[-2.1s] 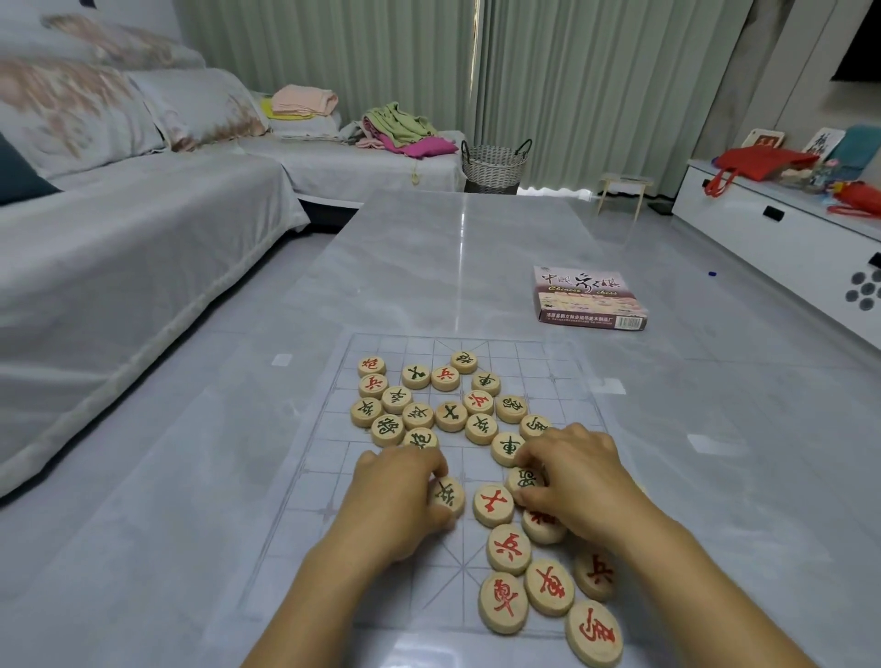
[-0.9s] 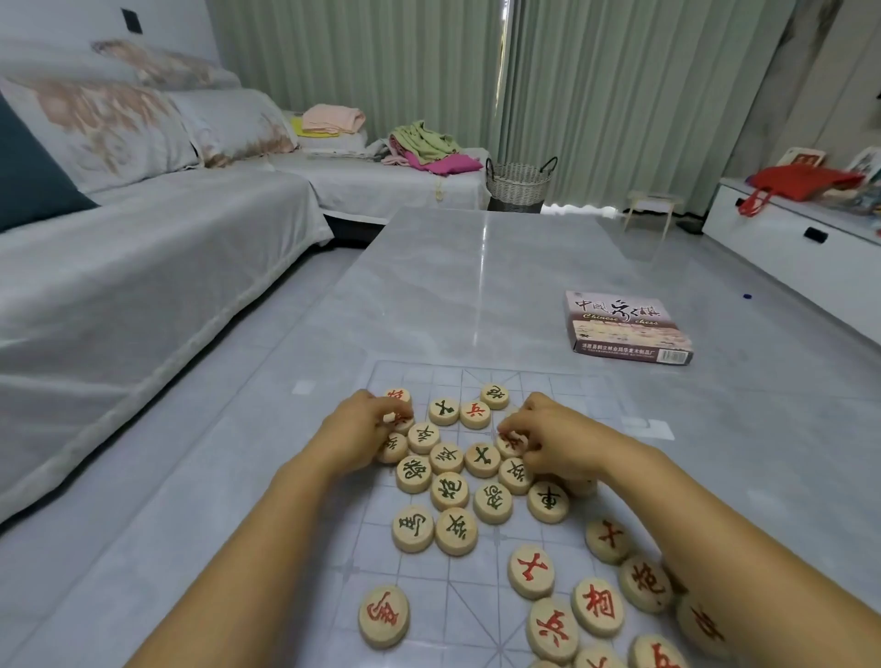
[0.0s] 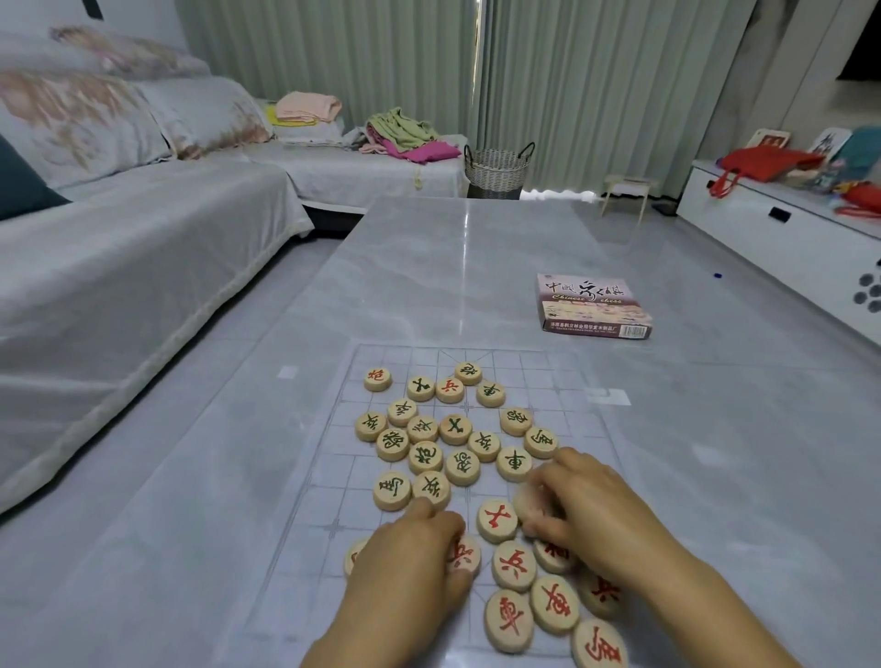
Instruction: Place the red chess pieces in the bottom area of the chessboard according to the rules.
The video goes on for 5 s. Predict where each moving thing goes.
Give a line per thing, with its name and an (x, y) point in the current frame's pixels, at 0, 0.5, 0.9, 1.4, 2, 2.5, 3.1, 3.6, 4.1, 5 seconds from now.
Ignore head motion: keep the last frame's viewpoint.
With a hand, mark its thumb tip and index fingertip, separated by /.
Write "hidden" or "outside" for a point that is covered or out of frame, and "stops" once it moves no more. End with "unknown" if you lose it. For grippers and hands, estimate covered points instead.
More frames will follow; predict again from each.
red horse chess piece: (357, 558) (357, 558) (357, 558) (357, 558) hidden hidden (379, 575) (391, 577) stops
red cannon chess piece: (377, 377) (377, 377) (378, 378) (390, 441) (421, 601) (415, 601) (424, 611) stops
red soldier chess piece: (450, 390) (450, 390) (448, 388) (479, 431) (455, 605) (465, 603) (473, 607) stops
black soldier chess piece: (431, 489) (431, 489) (431, 489) (431, 489) (431, 489) (431, 489) (431, 489) (431, 489) (444, 439) (442, 414)
black horse chess piece: (392, 490) (392, 490) (392, 490) (392, 490) (392, 490) (392, 490) (392, 490) (393, 488) (400, 457) (411, 412)
black chariot chess piece: (515, 463) (515, 463) (515, 463) (515, 463) (515, 463) (515, 463) (515, 463) (515, 463) (504, 426) (496, 405)
black general chess piece: (463, 467) (463, 467) (463, 467) (463, 467) (463, 467) (463, 467) (463, 467) (463, 467) (471, 426) (466, 400)
black cannon chess piece: (425, 456) (425, 456) (425, 456) (425, 456) (425, 456) (425, 456) (425, 456) (425, 456) (437, 414) (434, 392)
left hand: (474, 547)/(467, 513) (439, 477)/(431, 452) (368, 380)/(373, 358) (400, 445)/(407, 419) (443, 606)/(437, 547) (434, 578)/(434, 544) (384, 598)/(387, 553) (429, 503)/(405, 447) (459, 447)/(427, 394) (491, 535)/(459, 438)
right hand: (508, 508)/(514, 469) (503, 469)/(507, 438) (447, 389)/(456, 371) (461, 434)/(464, 403) (442, 657)/(455, 609) (429, 654)/(444, 563) (519, 511)/(505, 487) (536, 472)/(536, 439) (493, 432)/(498, 400) (650, 631)/(650, 468)

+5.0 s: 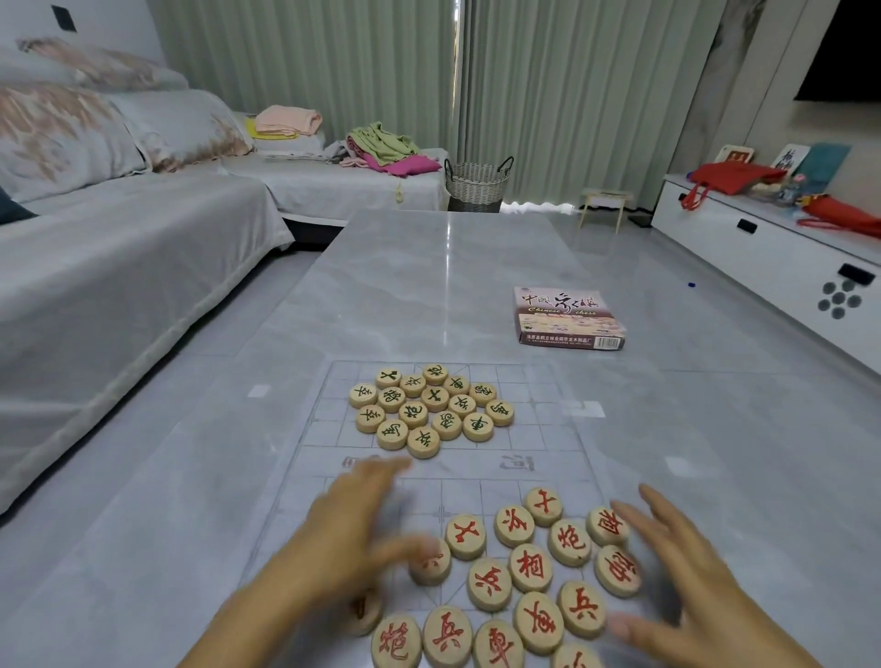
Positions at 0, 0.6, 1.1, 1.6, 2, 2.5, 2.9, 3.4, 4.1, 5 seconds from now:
red horse chess piece: (361, 609) (352, 503) (353, 487) (355, 473) stops
red horse chess piece: (578, 660) (505, 564) (478, 543) stops
red chariot chess piece: (498, 646) (460, 560) (435, 531) stops
red chariot chess piece: (538, 621) (478, 521) (458, 501) stops
red general chess piece: (617, 569) (526, 491) (501, 478) (509, 481) stops
red advisor chess piece: (465, 534) (439, 470) (427, 452) stops
red cannon chess piece: (396, 642) hidden hidden (370, 504) (366, 504) stops
red soldier chess piece: (447, 635) (422, 541) (401, 509) stops
red soldier chess piece: (429, 559) (410, 499) (396, 475) stops
red soldier chess piece: (515, 523) (472, 455) (458, 441) stops
red soldier chess piece: (489, 583) (443, 504) (425, 482) stops
red soldier chess piece: (581, 607) (526, 551) (486, 509) (497, 512) stops
red elephant chess piece: (530, 566) (472, 485) (457, 467) stops
red elephant chess piece: (607, 525) (534, 457) (526, 445) stops
red cannon chess piece: (570, 540) (502, 470) (486, 456) stops
red advisor chess piece: (544, 504) (502, 444) (496, 433) stops
left hand: (460, 559)/(431, 457) (462, 566)/(444, 479) (421, 549)/(410, 438) (435, 556)/(362, 456) (426, 544)/(367, 446) (357, 515)/(352, 464) (373, 510)/(367, 465) (355, 517)/(344, 470) (370, 508)/(354, 453) (379, 494)/(371, 442)
right hand: (617, 655)/(618, 484) (458, 586)/(497, 456) (439, 562)/(480, 439) (467, 575)/(502, 453) (465, 553)/(496, 451) (505, 518)/(519, 455) (513, 508)/(513, 482) (506, 518)/(506, 474) (514, 503)/(512, 469) (515, 494)/(516, 454)

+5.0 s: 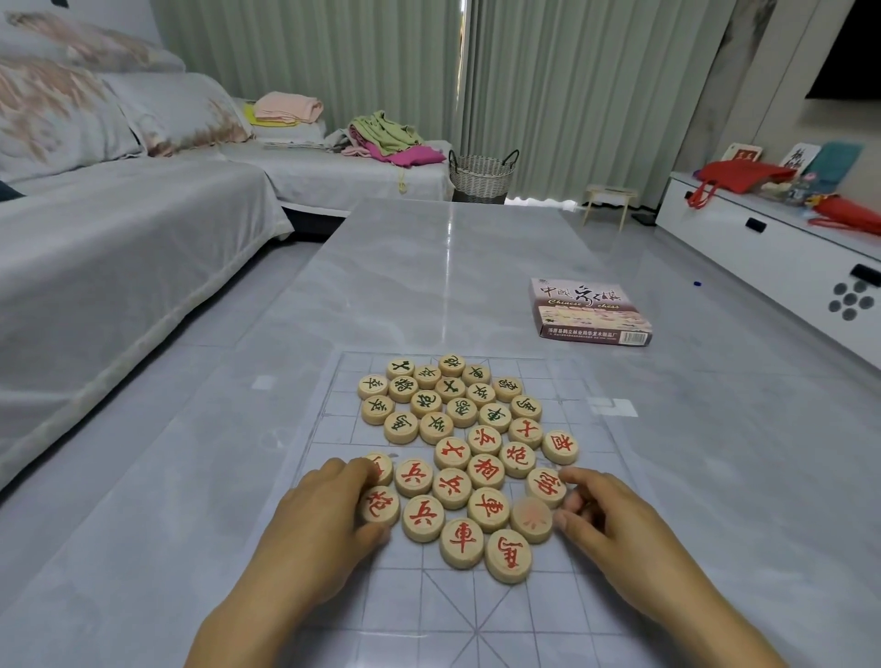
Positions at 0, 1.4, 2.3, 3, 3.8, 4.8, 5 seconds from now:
red horse chess piece: (377, 468) (377, 468) (377, 468) (354, 496) (392, 599) outside outside
red horse chess piece: (508, 555) (508, 555) (508, 555) (508, 555) (511, 556) outside outside
left hand: (402, 499)/(391, 441) (380, 518)/(388, 463) (374, 469)/(368, 437) (372, 500)/(361, 452) (414, 619)/(420, 550) outside/(313, 608) outside/(346, 639)
right hand: (552, 501)/(551, 456) (493, 498)/(486, 482) (549, 529)/(540, 502) (527, 508)/(503, 459) (489, 574)/(493, 509) outside/(616, 624) outside/(603, 641)

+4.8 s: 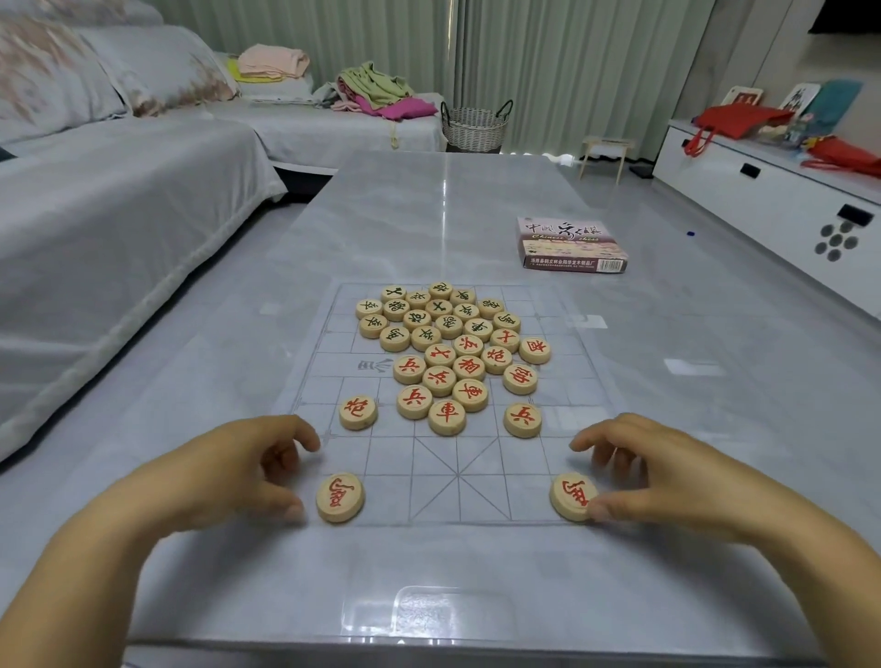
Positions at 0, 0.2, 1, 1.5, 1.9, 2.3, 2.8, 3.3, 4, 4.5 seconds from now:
red horse chess piece: (340, 496) (339, 496) (341, 502) (337, 512) stops
red chariot chess piece: (446, 416) (446, 416) (446, 416) (446, 416) (446, 416) (448, 416) (410, 404) (262, 485) (258, 507) (252, 496)
left hand: (308, 511)/(325, 454) (337, 531)/(353, 473) (335, 536)/(348, 475) (340, 544)/(358, 492) (346, 423)/(340, 399) (453, 423)/(458, 373) (422, 414)/(418, 383) (280, 508)/(285, 475) (259, 535)/(283, 480) (280, 521)/(248, 483)
right hand: (572, 518)/(565, 451) (564, 512)/(556, 470) (550, 528)/(554, 485) (552, 533)/(556, 491) (534, 449)/(550, 422) (507, 421)/(511, 375) (536, 371)/(517, 340) (518, 519)/(525, 467) (547, 524)/(552, 488) (548, 525)/(554, 490)

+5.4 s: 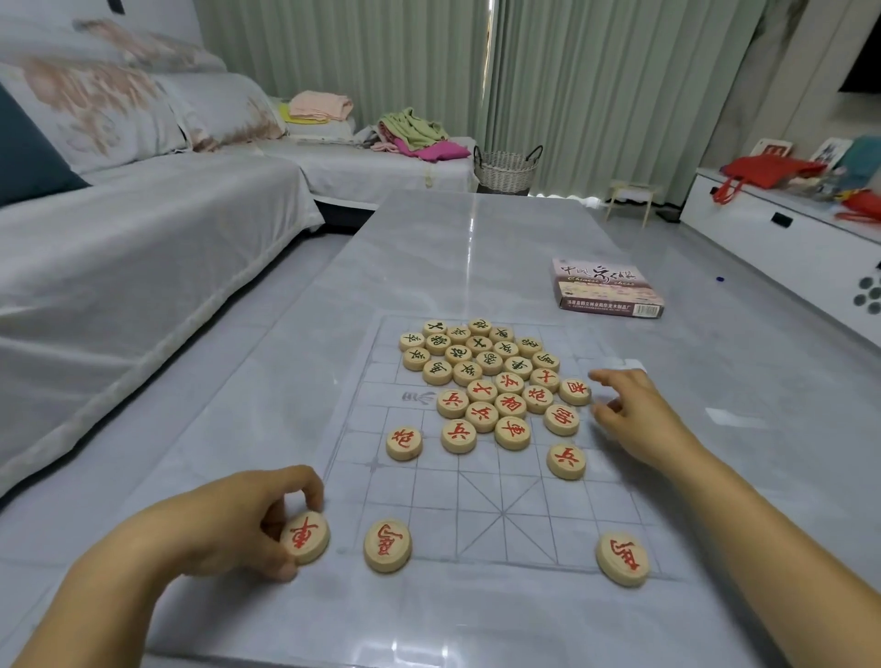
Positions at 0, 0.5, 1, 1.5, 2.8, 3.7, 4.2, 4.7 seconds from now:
red horse chess piece: (387, 544) (387, 544) (387, 544) (387, 544) (387, 544) (356, 536) (352, 545) (352, 545)
red horse chess piece: (622, 558) (622, 558) (622, 558) (622, 558) (622, 558) (657, 551) (665, 572) (660, 569)
red chariot chess piece: (512, 432) (512, 432) (512, 432) (557, 413) (711, 566) hidden hidden hidden
left hand: (302, 567)/(326, 511) (305, 562)/(321, 516) (298, 570)/(311, 514) (295, 568)/(313, 514) (299, 565)/(313, 519) (374, 554)/(373, 506) (313, 550)/(322, 500) (384, 520)/(384, 462)
right hand: (588, 400)/(583, 364) (567, 392)/(573, 362) (523, 410)/(515, 387) (550, 417)/(551, 391) (685, 588)/(691, 550) (627, 560)/(639, 527) (633, 605)/(638, 540) (655, 592)/(633, 515)

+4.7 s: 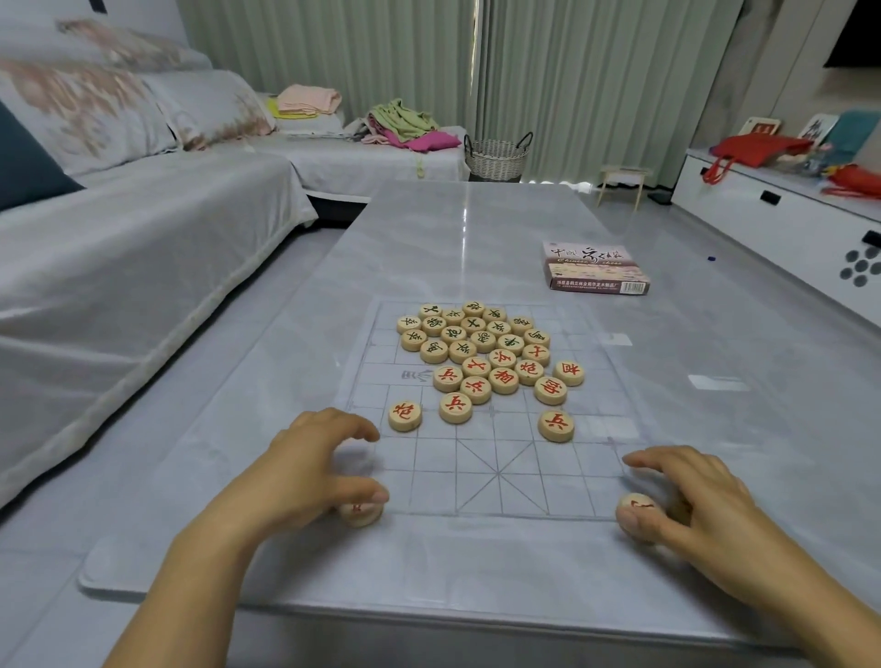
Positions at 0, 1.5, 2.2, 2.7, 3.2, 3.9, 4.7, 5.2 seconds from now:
red general chess piece: (551, 390) (551, 390) (536, 383) (506, 500) (503, 504) (503, 504) (495, 501) (495, 502)
red advisor chess piece: (476, 366) (476, 366) (476, 366) (476, 366) (476, 366) (482, 342) (551, 501) (550, 502)
left hand: (390, 480)/(387, 428) (463, 395)/(466, 369) (403, 389)/(395, 359) (409, 402)/(402, 372) (422, 395)/(420, 368) (417, 395)/(414, 365) (517, 519)/(518, 458) (541, 346)/(529, 338)
right hand: (629, 521)/(615, 465) (571, 377)/(553, 360) (514, 381)/(527, 368) (480, 516)/(510, 519) (486, 369)/(484, 346) (475, 349)/(477, 336) (535, 544)/(539, 522) (535, 501)/(526, 462)

